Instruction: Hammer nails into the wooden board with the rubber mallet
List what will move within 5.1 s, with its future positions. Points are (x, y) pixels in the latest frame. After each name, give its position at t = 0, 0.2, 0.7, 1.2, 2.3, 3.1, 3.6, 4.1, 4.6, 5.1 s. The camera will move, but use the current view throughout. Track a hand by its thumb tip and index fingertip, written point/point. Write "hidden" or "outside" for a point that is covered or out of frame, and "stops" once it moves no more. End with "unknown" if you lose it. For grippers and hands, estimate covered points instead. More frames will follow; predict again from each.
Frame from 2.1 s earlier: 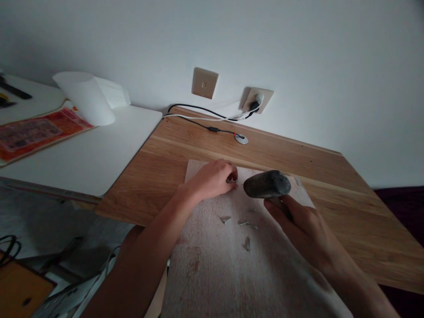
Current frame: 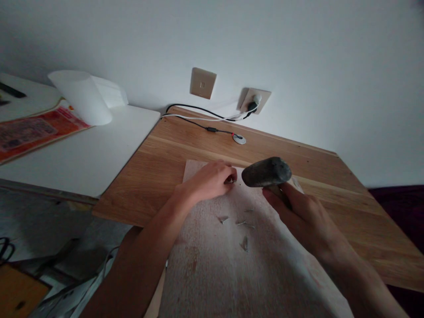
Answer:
dark rubber mallet: (267, 173) (253, 177) (265, 186) (259, 176) (262, 172) (260, 170) (281, 189) (283, 194) stops
left hand: (230, 183)/(234, 184) (230, 185)/(232, 182) (230, 181)/(232, 186) (229, 185)/(230, 183) (230, 179)/(234, 183) (229, 180)/(233, 183) (235, 192)/(228, 184) (223, 212)/(231, 214) (213, 211)/(226, 211) (228, 200)/(240, 201)
right hand: (264, 192)/(268, 201) (258, 193)/(259, 200) (266, 202)/(269, 210) (260, 192)/(260, 198) (262, 190)/(266, 198) (259, 188)/(263, 197) (280, 206)/(280, 211) (283, 211)/(280, 213) (284, 209)/(279, 208) (285, 208)/(279, 209)

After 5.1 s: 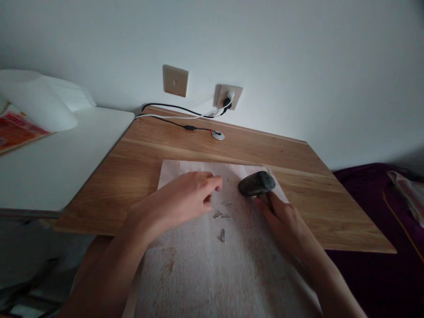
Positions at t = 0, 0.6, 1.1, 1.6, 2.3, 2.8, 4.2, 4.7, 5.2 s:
dark rubber mallet: (257, 185) (257, 184) (256, 184) (257, 184) (255, 177) (238, 164) stops
small steel nail: hidden (224, 164) (220, 167) (223, 172) (222, 179) (216, 177) stops
left hand: (204, 196)/(216, 197) (213, 171)/(226, 172) (212, 177)/(223, 177) (216, 179)/(223, 180) (219, 178)/(224, 183) (216, 179)/(217, 176) (215, 180)/(216, 180) (215, 180)/(215, 180) (215, 180)/(216, 183)
right hand: (258, 198)/(255, 199) (258, 198)/(255, 199) (257, 198)/(254, 199) (257, 198)/(253, 201) (257, 191)/(258, 196) (241, 173)/(244, 180) (242, 178)/(246, 179) (246, 178)/(250, 178) (242, 180)/(246, 177)

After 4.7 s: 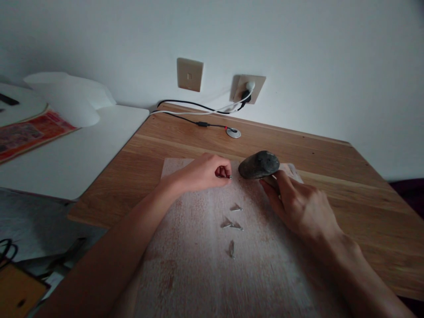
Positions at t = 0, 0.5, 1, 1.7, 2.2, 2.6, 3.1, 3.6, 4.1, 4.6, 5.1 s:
dark rubber mallet: (259, 166) (255, 166) (256, 169) (258, 166) (260, 166) (260, 168) (256, 169) (249, 172) (255, 170) (257, 170) (263, 164)
left hand: (227, 182)/(227, 181) (226, 182)/(228, 185) (227, 183)/(226, 183) (226, 182)/(226, 184) (229, 185)/(226, 182) (226, 183)/(226, 185) (228, 183)/(225, 182) (225, 182)/(226, 185) (227, 183)/(224, 183) (225, 183)/(225, 183) (222, 174)/(228, 170)
right hand: (264, 182)/(269, 183) (259, 185)/(264, 182) (264, 185)/(264, 181) (262, 185)/(265, 181) (265, 184)/(269, 181) (263, 187)/(266, 185) (265, 186)/(268, 182) (261, 189)/(260, 186) (262, 187)/(264, 182) (263, 188)/(265, 184) (265, 185)/(267, 180)

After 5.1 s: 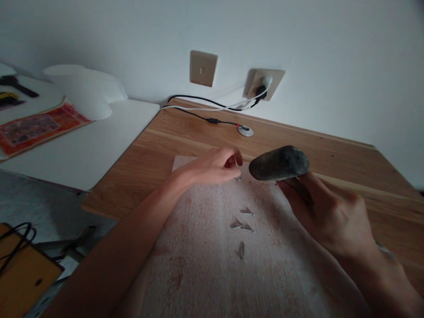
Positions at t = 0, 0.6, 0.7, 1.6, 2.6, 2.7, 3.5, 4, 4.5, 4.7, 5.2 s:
dark rubber mallet: (280, 164) (267, 169) (269, 170) (274, 165) (277, 162) (260, 171) (278, 187) (277, 187) (283, 186) (279, 187) (279, 187)
left hand: (233, 173)/(240, 169) (231, 162)/(236, 166) (231, 163)/(235, 166) (231, 163)/(236, 167) (231, 163)/(234, 167) (231, 163)/(234, 167) (230, 163)/(235, 168) (230, 163)/(235, 168) (252, 217)/(252, 215) (254, 217)/(260, 223) (256, 219)/(260, 217)
right hand: (282, 187)/(283, 182) (274, 188)/(279, 187) (274, 188)/(275, 187) (274, 181)/(275, 196) (271, 183)/(273, 197) (259, 190)/(264, 201) (273, 204)/(278, 216) stops

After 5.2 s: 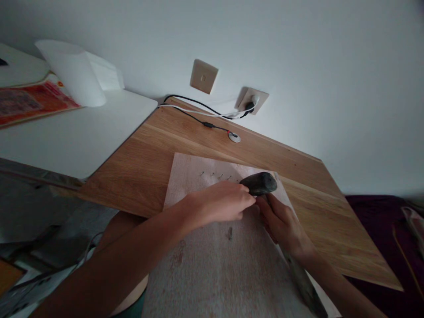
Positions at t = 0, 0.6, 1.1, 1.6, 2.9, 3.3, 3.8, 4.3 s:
left hand: (241, 210)/(244, 209) (243, 194)/(244, 199) (236, 171)/(238, 173) (235, 175)/(238, 179) (232, 177)/(240, 181) (232, 176)/(239, 180) (232, 176)/(239, 181) (235, 177)/(240, 182)

